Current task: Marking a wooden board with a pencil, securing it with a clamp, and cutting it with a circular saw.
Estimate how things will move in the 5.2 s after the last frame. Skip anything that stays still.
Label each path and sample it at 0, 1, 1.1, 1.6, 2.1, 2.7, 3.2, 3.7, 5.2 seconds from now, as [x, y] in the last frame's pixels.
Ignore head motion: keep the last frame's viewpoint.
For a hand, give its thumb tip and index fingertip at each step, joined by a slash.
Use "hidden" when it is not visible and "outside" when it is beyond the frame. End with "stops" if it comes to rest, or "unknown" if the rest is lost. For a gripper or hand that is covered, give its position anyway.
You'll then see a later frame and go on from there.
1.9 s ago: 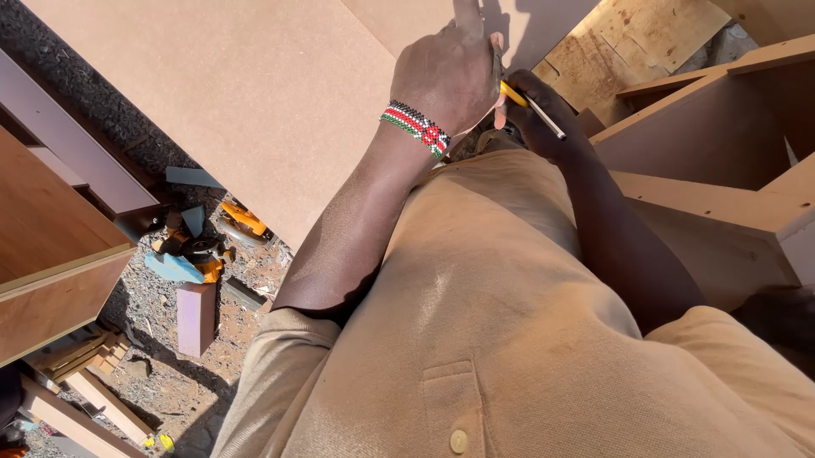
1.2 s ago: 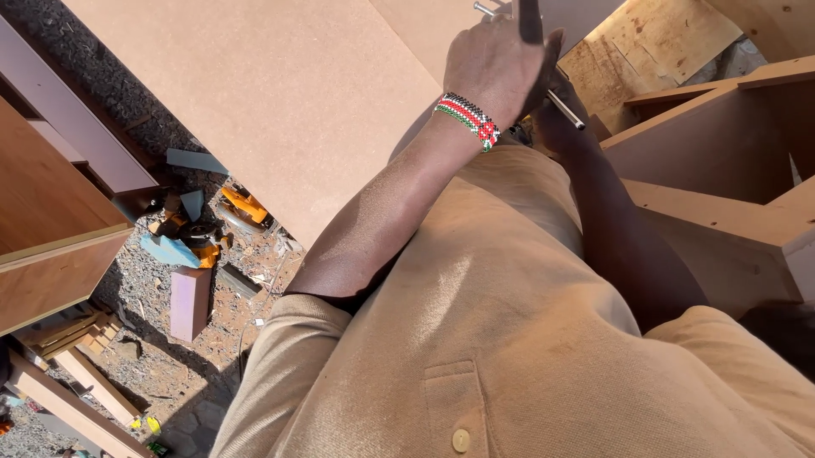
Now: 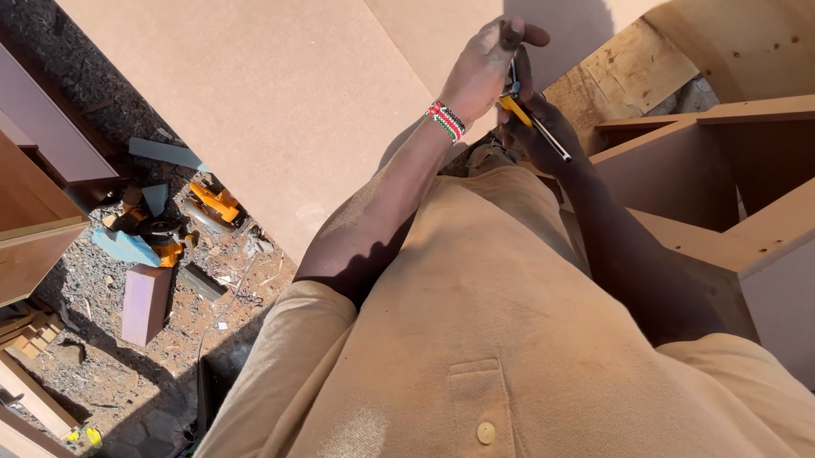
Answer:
pencil: [550, 139] [591, 140] [598, 117] [666, 9] outside [272, 34] [274, 25] outside outside
yellow and black tape measure: hidden hidden hidden outside outside [257, 29] [262, 20] outside hidden
left hand: [521, 20]/[546, 43] [584, 111]/[575, 97] [566, 135]/[565, 130] [511, 162]/[532, 133] [282, 332]/[274, 321] [272, 338]/[275, 330] [164, 294]/[178, 285] [64, 193]/[77, 187] outside
right hand: [502, 115]/[502, 118] [519, 116]/[514, 109] [544, 111]/[537, 100] outside outside [269, 34]/[258, 8] [273, 30]/outside outside outside

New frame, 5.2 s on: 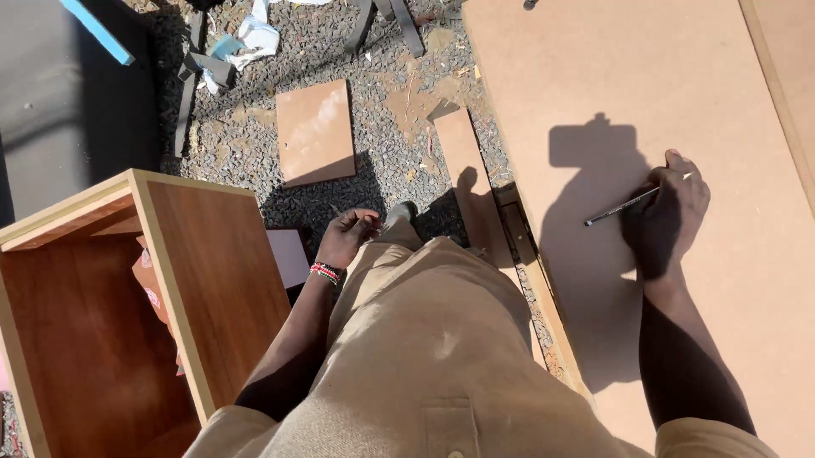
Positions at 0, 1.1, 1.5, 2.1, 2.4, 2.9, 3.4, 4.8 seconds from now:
pencil: [627, 204] outside [529, 29] [526, 1] outside outside outside outside
left hand: [369, 216]/[380, 217] [531, 21]/[533, 18] [534, 23]/[537, 8] [528, 20]/[537, 0] [521, 24]/[530, 7] [516, 24]/outside [515, 23]/outside outside
right hand: [658, 197]/[648, 188] outside outside/[529, 5] outside outside outside outside outside

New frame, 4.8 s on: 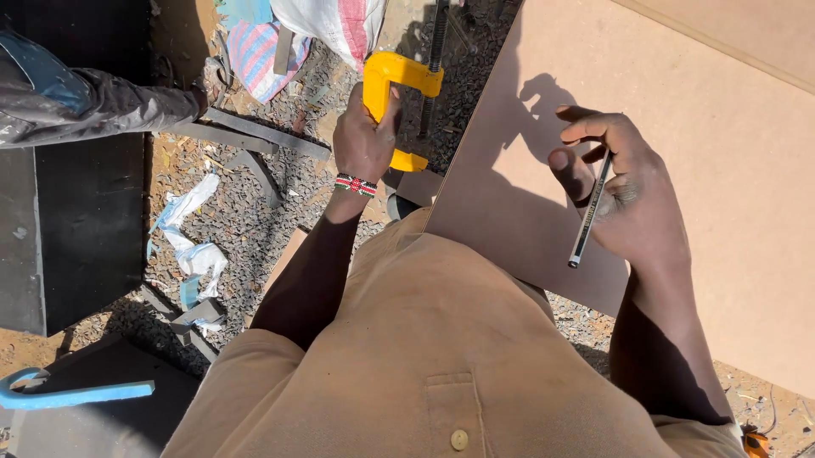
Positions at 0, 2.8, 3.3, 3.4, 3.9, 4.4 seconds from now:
pencil: [591, 207] hidden hidden outside outside outside
yellow C-clamp: [386, 95] hidden outside outside outside outside
long narrow MDF board: [745, 25] [640, 1] [637, 1] outside [762, 12] [678, 4]
left hand: [397, 94]/[381, 91] [562, 35]/outside [561, 33]/outside [560, 30]/outside [569, 17]/outside [562, 5]/[542, 34]

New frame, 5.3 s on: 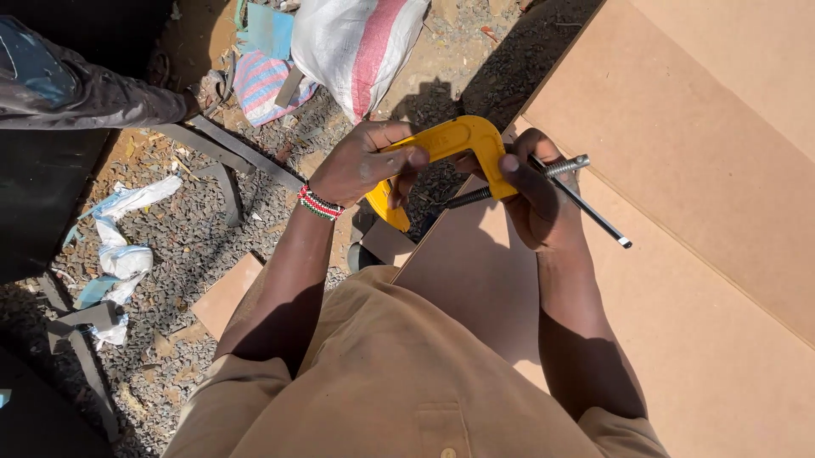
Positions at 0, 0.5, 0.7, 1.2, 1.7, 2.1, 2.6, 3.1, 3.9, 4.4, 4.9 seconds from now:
pencil: [583, 205] [617, 222] [621, 280] [555, 256] [584, 266] [635, 269] [628, 247] [614, 230] [682, 162] outside outside
yellow C-clamp: [446, 142] [383, 230] [376, 249] [378, 243] [385, 236] [390, 238] [398, 229] [409, 227] [502, 127] [605, 27] [588, 24]
left hand: [428, 158]/[432, 161] [379, 243]/[363, 234] [371, 251]/[362, 233] [367, 250]/[354, 237] [376, 248]/[374, 220] [382, 249]/[382, 221] [387, 244]/[383, 223] [403, 241]/[397, 220] [506, 140]/[494, 132] [593, 59]/[559, 62] [571, 43]/[563, 22]
right hand: [501, 158]/[515, 165] [553, 176]/[530, 214] [520, 203]/[527, 243] [489, 197]/[502, 233] [512, 213]/[540, 249] [544, 198]/[561, 223] [553, 180]/[559, 213] [558, 177]/[570, 214] [666, 109]/[654, 113] outside outside

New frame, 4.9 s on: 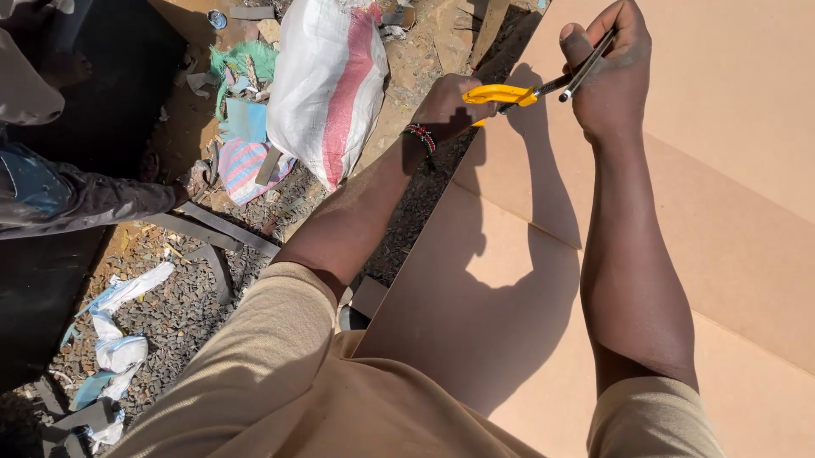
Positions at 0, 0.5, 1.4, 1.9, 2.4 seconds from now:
pencil: [587, 65] [535, 109] [591, 140] [622, 142] [573, 133]
yellow C-clamp: [499, 95] [486, 120] [502, 130] stops
left hand: [496, 108]/[487, 90] [482, 126]/[468, 112] [500, 139]/[489, 112] stops
right hand: [570, 26]/[591, 47] [535, 73]/[551, 90] [532, 108]/[566, 127] [541, 126]/[561, 159] [530, 105]/[566, 109]

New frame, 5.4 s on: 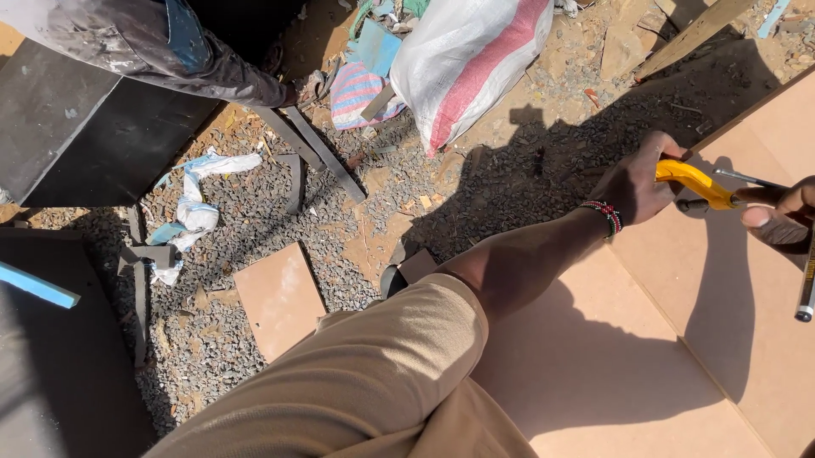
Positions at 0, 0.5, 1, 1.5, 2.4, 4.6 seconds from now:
pencil: [809, 274] [739, 256] [739, 215] [748, 144] hidden hidden
long narrow MDF board: [745, 318] [745, 318] [745, 318] [745, 318] [677, 281] [615, 280]
left hand: [680, 189]/[677, 157] [676, 187]/[676, 161] [677, 186]/[671, 160] [679, 187]/[683, 141] [622, 268]/[624, 195] [635, 264]/[640, 189]
right hand: [733, 221]/[776, 228] [708, 199]/[740, 203] [688, 180]/[693, 184] [696, 165]/[712, 151] [738, 129]/[732, 109] [765, 185]/[759, 185]

